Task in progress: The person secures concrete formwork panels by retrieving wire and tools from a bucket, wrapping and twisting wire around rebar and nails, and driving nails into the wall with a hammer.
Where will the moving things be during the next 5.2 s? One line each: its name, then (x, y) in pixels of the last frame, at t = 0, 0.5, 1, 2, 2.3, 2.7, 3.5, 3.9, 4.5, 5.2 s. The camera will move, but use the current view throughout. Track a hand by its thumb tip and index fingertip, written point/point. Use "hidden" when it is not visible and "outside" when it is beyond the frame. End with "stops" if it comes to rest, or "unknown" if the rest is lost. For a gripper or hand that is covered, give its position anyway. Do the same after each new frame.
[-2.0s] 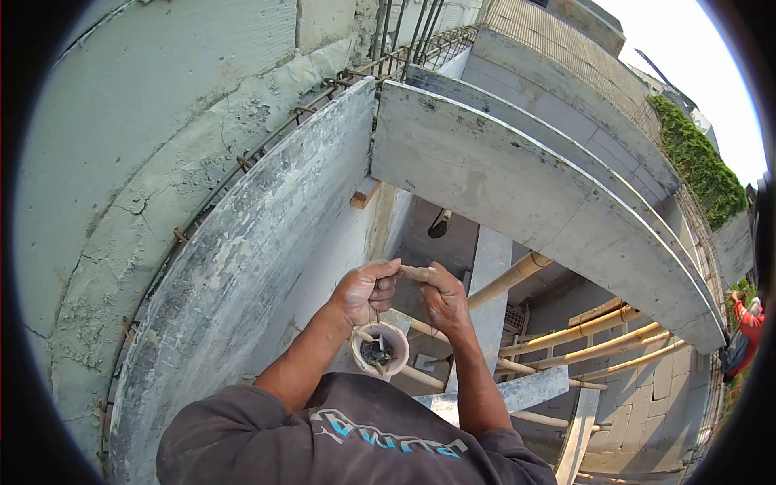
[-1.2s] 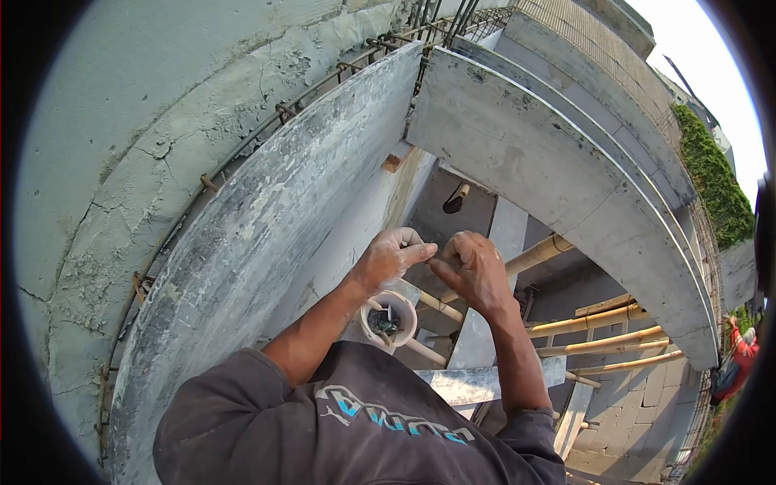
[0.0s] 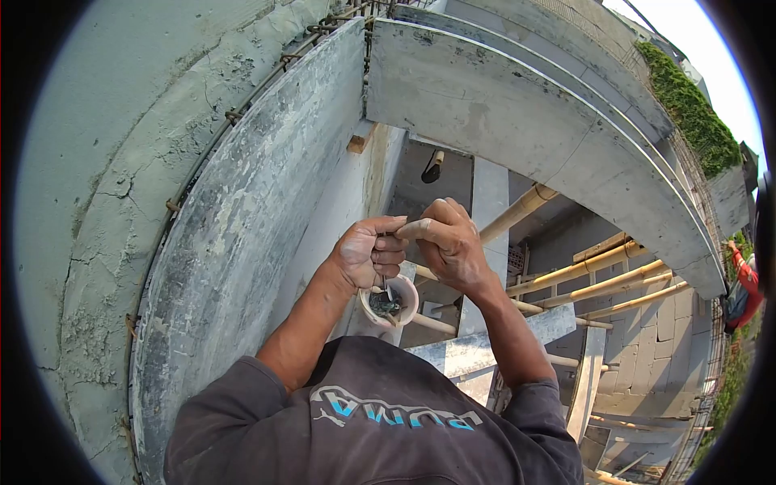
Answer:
thin tie wire: (399, 230) (421, 229) (412, 241) (429, 246) (429, 250) (424, 257) (423, 260) (411, 248) (412, 223) (425, 251)
steel nail: (384, 228) (390, 234) hidden hidden (394, 249) hidden hidden hidden hidden hidden
left hand: (397, 216)/(397, 231) (417, 229)/(413, 228) (406, 235)/(409, 244) (425, 256)/(420, 241) (423, 248)/(422, 251) (417, 251)/(418, 260) (413, 262)/(412, 264) (394, 251)/(404, 268) (393, 231)/(404, 227) (411, 254)/(407, 247)
right hand: (420, 236)/(409, 234) (439, 231)/(429, 231) (435, 240)/(427, 241) (432, 247)/(438, 244) (432, 252)/(441, 244) (431, 265)/(436, 254) (438, 266)/(438, 252) (431, 249)/(426, 237) (422, 224)/(429, 211) (444, 256)/(435, 261)

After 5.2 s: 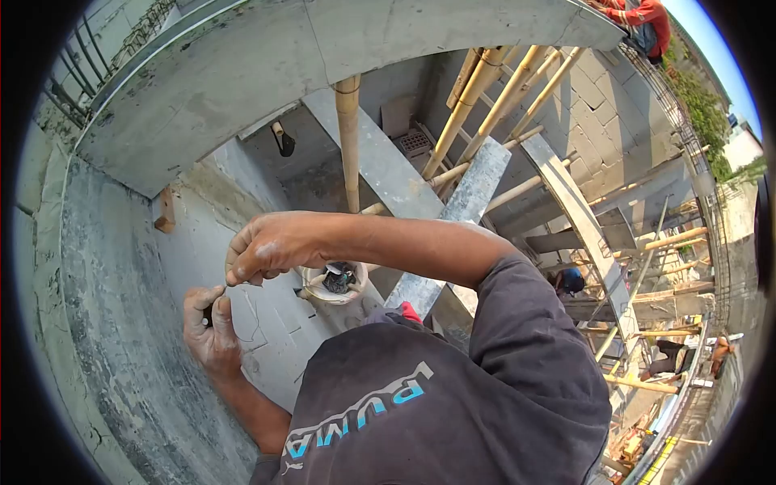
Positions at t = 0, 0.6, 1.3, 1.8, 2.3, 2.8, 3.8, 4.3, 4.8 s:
thin tie wire: (227, 286) (271, 255) (308, 257) (309, 241) (308, 245) (307, 244) (230, 279) (190, 345) (188, 392)
steel nail: hidden (282, 306) (319, 318) (317, 301) (303, 292) (307, 297) hidden hidden hidden
left hand: (223, 298)/(219, 293) (249, 252)/(263, 258) (291, 253)/(307, 259) (298, 246)/(309, 245) (314, 251)/(311, 254) (304, 255)/(308, 253) (246, 321)/(257, 307) (214, 426)/(207, 408) outside
right hand: (233, 283)/(242, 285) (291, 259)/(281, 255) (326, 262)/(323, 255) (336, 256)/(337, 246) (333, 253)/(331, 243) (331, 255)/(334, 247) (246, 241)/(236, 237) (199, 256)/(191, 257) (171, 272)/(171, 274)

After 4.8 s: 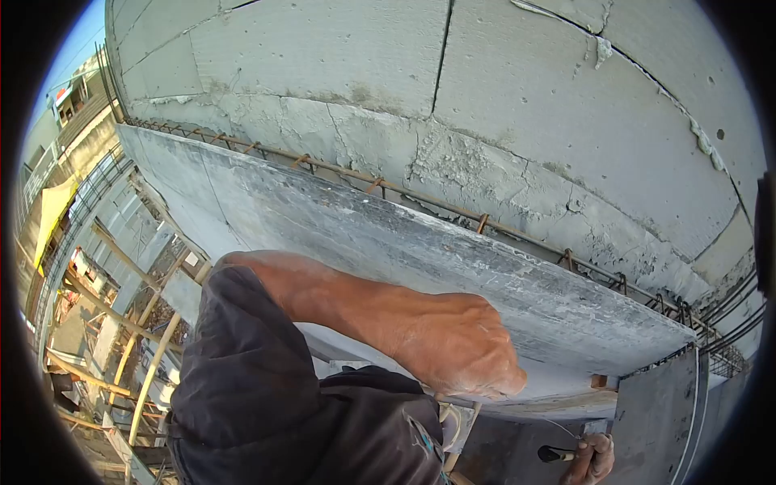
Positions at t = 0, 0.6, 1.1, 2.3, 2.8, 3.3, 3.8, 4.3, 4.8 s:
claw hammer with wooden handle: (417, 434) (417, 434) (417, 434) hidden hidden (445, 451) outside (654, 340) (657, 400)
thin tie wire: (548, 421) (593, 306) (546, 376) hidden hidden (585, 383) (589, 360) (603, 342) (636, 373)
left hand: (486, 390)/(483, 376) (602, 218)/(612, 221) (624, 268)/(637, 280) unknown
right hand: (588, 443)/(587, 436) (554, 398)/(551, 391) (508, 408)/(509, 397) unknown

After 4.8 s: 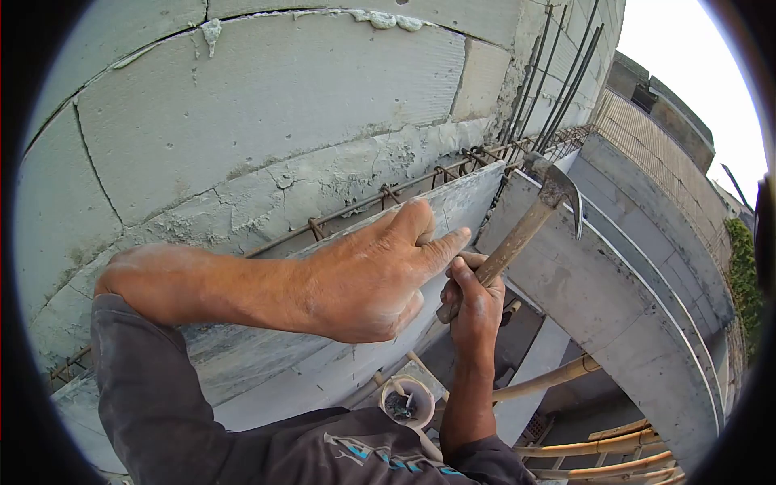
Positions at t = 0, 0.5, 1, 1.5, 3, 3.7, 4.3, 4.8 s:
claw hammer with wooden handle: (515, 240) (518, 266) (514, 278) (510, 272) (536, 272) (535, 260) (526, 251) (485, 305)
thin tie wire: (458, 257) (457, 274) (448, 272) (439, 278) (434, 285) (443, 290) (434, 287) (421, 382)
steel nail: hidden hidden (440, 259) (438, 257) (433, 276) (443, 287) (435, 278) (420, 373)
left hand: (406, 285)/(461, 228) (415, 297)/(454, 267) (437, 272)/(432, 253) (438, 265)/(433, 254) (432, 280)/(421, 280) (443, 293)/(423, 289) (436, 285)/(418, 282) (419, 378)/(421, 360)
right hand: (459, 260)/(454, 256) (461, 276)/(457, 270) (452, 291)/(450, 281) (443, 292)/(438, 286) (436, 291)/(429, 293) (446, 288)/(443, 290) (434, 296)/(426, 288) (424, 379)/(414, 365)

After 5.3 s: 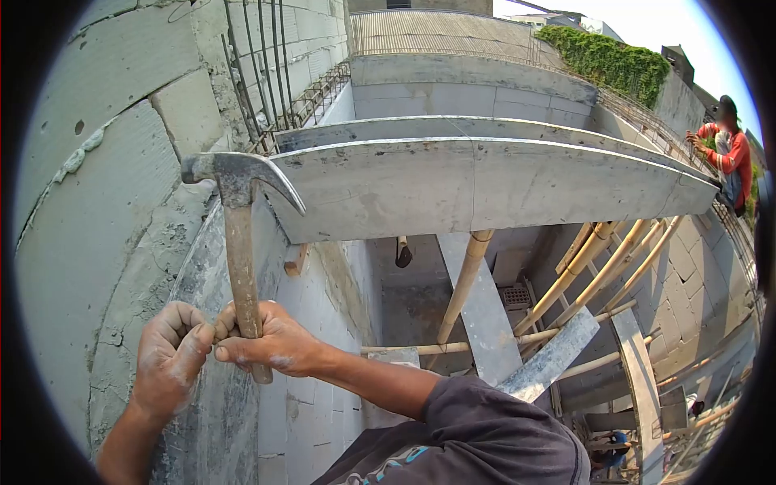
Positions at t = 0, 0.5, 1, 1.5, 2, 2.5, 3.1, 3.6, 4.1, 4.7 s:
claw hammer with wooden handle: (241, 261) (247, 262) (263, 255) (260, 256) (242, 317) (294, 238) (276, 193) (225, 144) (183, 173) (171, 188)
thin tie wire: (215, 346) (226, 353) (219, 326) (225, 334) (251, 382) (211, 348) (191, 294) (197, 285) (189, 287) (187, 285)
steel nail: (234, 384) (216, 356) (210, 328) (219, 354) (230, 379) (169, 289) (113, 229) (117, 230) stops
left hand: (208, 328)/(203, 338) (223, 358)/(203, 350) (212, 332)/(206, 338) (215, 344)/(208, 340) (231, 386)/(233, 374) (171, 297)/(168, 286) (115, 240)/(117, 232) stops
right hand: (220, 353)/(221, 342) (230, 340)/(231, 340) (225, 325)/(223, 318) (226, 339)/(230, 341) (250, 376)/(252, 378) (257, 276)/(252, 261) (280, 247)/(288, 244) (216, 199)/(234, 194) (187, 185)/(199, 172) (185, 184)/(199, 179)

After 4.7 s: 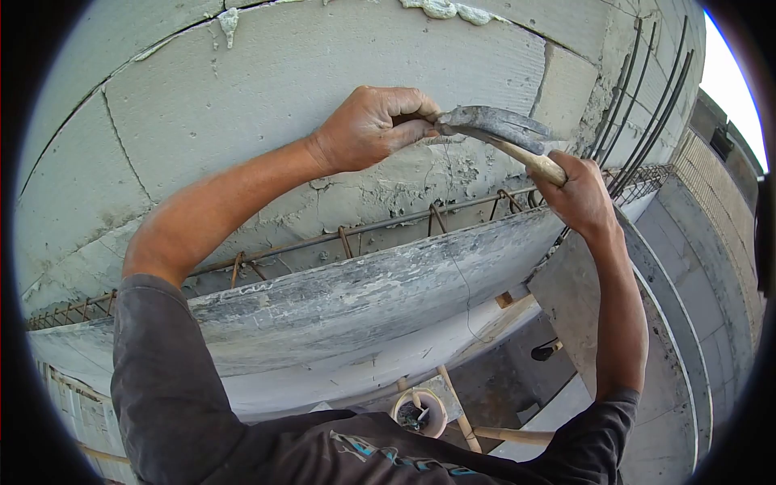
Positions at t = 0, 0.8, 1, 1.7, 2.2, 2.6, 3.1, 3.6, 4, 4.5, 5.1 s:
claw hammer with wooden handle: (519, 150) (586, 140) (586, 144) (537, 133) (531, 137) (569, 134) (531, 135) (597, 122) (570, 109) (659, 139) (537, 115)
thin tie wire: (452, 252) (448, 257) (443, 253) (451, 247) (453, 251) (455, 243) (463, 238) (458, 239) stops
steel nail: (432, 125) (433, 122) (439, 108) (441, 98) (442, 90) (445, 90) (443, 92) (440, 95) (430, 100) stops
left hand: (432, 130)/(438, 125) (430, 133)/(435, 126) (438, 121)/(443, 112) (445, 96)/(454, 92) (440, 100)/(446, 91) (440, 102)/(445, 91) (438, 101)/(441, 93) (434, 105)/(434, 89) (467, 198)/(444, 216) (460, 214)/(437, 232) (461, 216)/(432, 232)
right hand: (536, 168)/(550, 177) (554, 151)/(569, 177) (550, 155)/(569, 187) (530, 165)/(542, 175) (540, 159)/(550, 177) (550, 157)/(557, 179) (539, 172)/(552, 188) (563, 156)/(572, 184) (560, 147)/(570, 169) (564, 141)/(564, 158) (544, 150)/(557, 167)

